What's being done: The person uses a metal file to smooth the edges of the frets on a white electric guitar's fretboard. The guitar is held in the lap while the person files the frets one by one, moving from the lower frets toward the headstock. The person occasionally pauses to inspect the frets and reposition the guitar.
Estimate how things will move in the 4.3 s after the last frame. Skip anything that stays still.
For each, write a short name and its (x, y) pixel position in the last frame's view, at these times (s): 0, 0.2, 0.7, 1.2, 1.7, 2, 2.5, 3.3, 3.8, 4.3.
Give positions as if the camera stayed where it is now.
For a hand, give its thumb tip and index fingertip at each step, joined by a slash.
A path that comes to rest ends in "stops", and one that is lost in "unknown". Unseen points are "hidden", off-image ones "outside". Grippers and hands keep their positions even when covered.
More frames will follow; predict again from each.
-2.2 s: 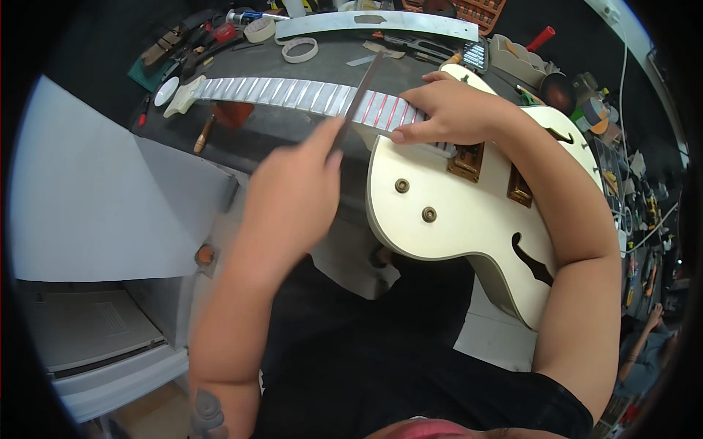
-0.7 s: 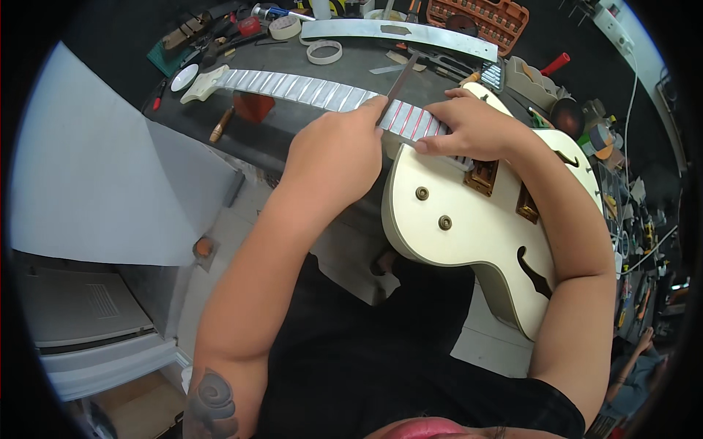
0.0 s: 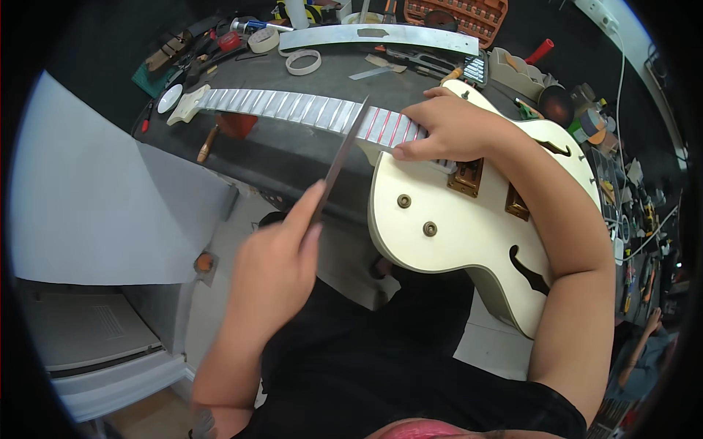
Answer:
long metal file with black handle: (336, 168) (360, 114) (359, 112) (355, 113) (355, 115) (326, 202) (340, 164) (350, 128) (358, 108) (313, 214)
left hand: (313, 238)/(316, 192) (344, 153)/(347, 122) (341, 156)/(341, 124) (337, 158)/(342, 118) (338, 161)/(344, 121) (303, 273)/(310, 225) (319, 224)/(326, 178) (334, 175)/(340, 135) (343, 150)/(346, 116) (297, 304)/(291, 258)

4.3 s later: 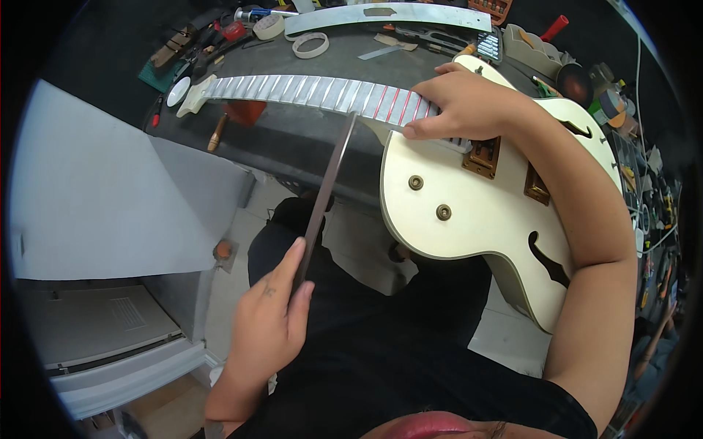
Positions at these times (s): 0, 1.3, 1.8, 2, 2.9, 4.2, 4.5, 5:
long metal file with black handle: (323, 198) (352, 190) (357, 161) (322, 223) (317, 241) (313, 118) (311, 125) (270, 166)
left hand: (307, 290)/(300, 243) (316, 249)/(321, 206) (318, 241)/(322, 196) (303, 303)/(302, 261) (296, 316)/(295, 274) (311, 189)/(309, 162) (314, 184)/(312, 159) (300, 211)/(289, 177)
right hand: (410, 128)/(426, 108) (410, 131)/(425, 108) (414, 128)/(428, 103) (410, 130)/(424, 107) (407, 132)/(420, 111) (426, 161)/(427, 119) (424, 145)/(431, 116) (445, 114)/(436, 80)

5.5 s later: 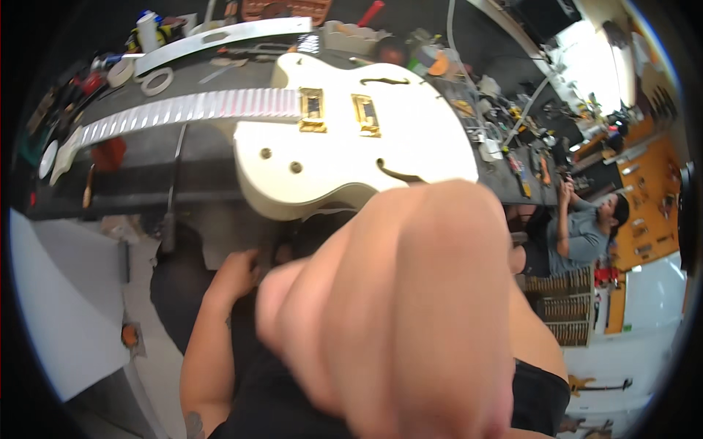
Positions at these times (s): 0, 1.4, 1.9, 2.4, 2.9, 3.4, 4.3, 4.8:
left hand: (265, 274)/(271, 258) (269, 300)/(267, 286) (269, 298)/(266, 285) (290, 298)/(287, 284) (269, 289)/(263, 276) (271, 285)/(267, 272) (266, 283)/(265, 280) (274, 281)/(273, 278)

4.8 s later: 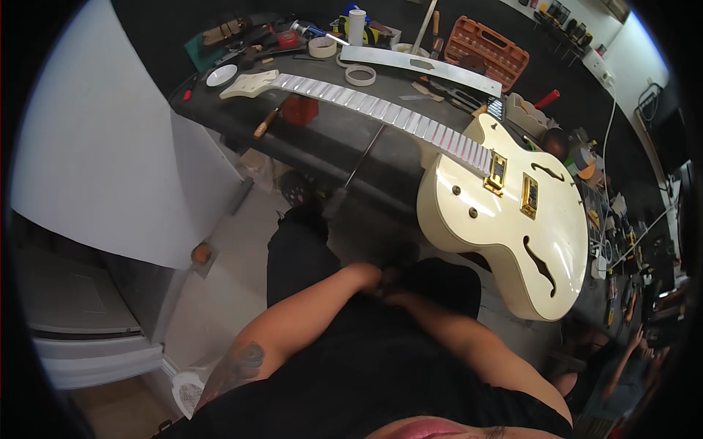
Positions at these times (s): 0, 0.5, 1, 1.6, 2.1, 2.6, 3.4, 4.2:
small file with wooden handle: (270, 117) (270, 117) (270, 117) (270, 117) (270, 117) (216, 133) (193, 100) (194, 99)
left hand: (368, 289)/(367, 286) (368, 276)/(368, 268) (363, 285)/(363, 274) (267, 183)/(266, 171) (240, 120)/(238, 115) (209, 153)/(206, 147) (192, 114)/(188, 112) (340, 200)/(338, 185)
right hand: (369, 299)/(372, 293) (360, 270)/(361, 253) (572, 311)/(458, 434) (513, 294)/(518, 268) (521, 296)/(531, 261) (543, 270)/(545, 238) (550, 265)/(554, 242) (530, 226)/(532, 205)

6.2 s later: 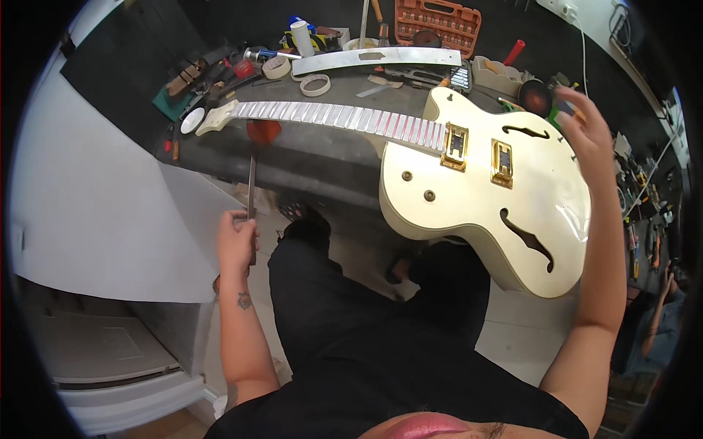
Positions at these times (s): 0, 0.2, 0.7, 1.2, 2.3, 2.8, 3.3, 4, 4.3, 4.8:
long metal file with black handle: (252, 203) (256, 218) (365, 182) (374, 122) (378, 144) (383, 141) (383, 139) (370, 166) (380, 131) (378, 132)
left hand: (252, 221)/(244, 207) (252, 251)/(246, 231) (326, 258)/(335, 214) (344, 163)/(347, 135) (339, 194)/(347, 159) (342, 191)/(351, 157) (341, 193)/(348, 159) (329, 219)/(334, 184) (343, 175)/(345, 147) (345, 175)/(349, 146)
right hand: (569, 120)/(567, 100) (450, 97)/(446, 80) (414, 112)/(417, 99) (410, 111)/(411, 99) (427, 108)/(423, 101) (421, 96)/(430, 90) stops

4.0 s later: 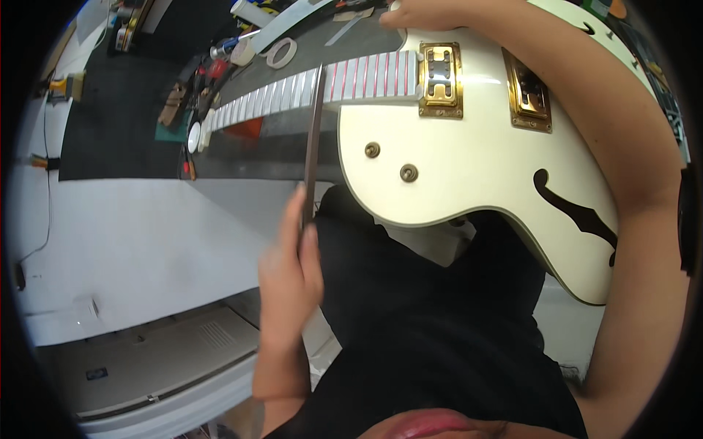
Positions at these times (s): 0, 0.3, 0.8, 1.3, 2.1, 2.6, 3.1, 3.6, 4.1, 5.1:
long metal file with black handle: (311, 162) (312, 106) (312, 108) (312, 104) (310, 136) (312, 144) (311, 154) (310, 176) (312, 180) (307, 197)
left hand: (305, 226)/(298, 184) (302, 172)/(295, 135) (305, 170)/(301, 130) (305, 162)/(299, 125) (301, 204)/(296, 163) (305, 214)/(298, 171) (306, 226)/(298, 184) (306, 236)/(298, 194) (309, 245)/(300, 203) (306, 247)/(295, 206)

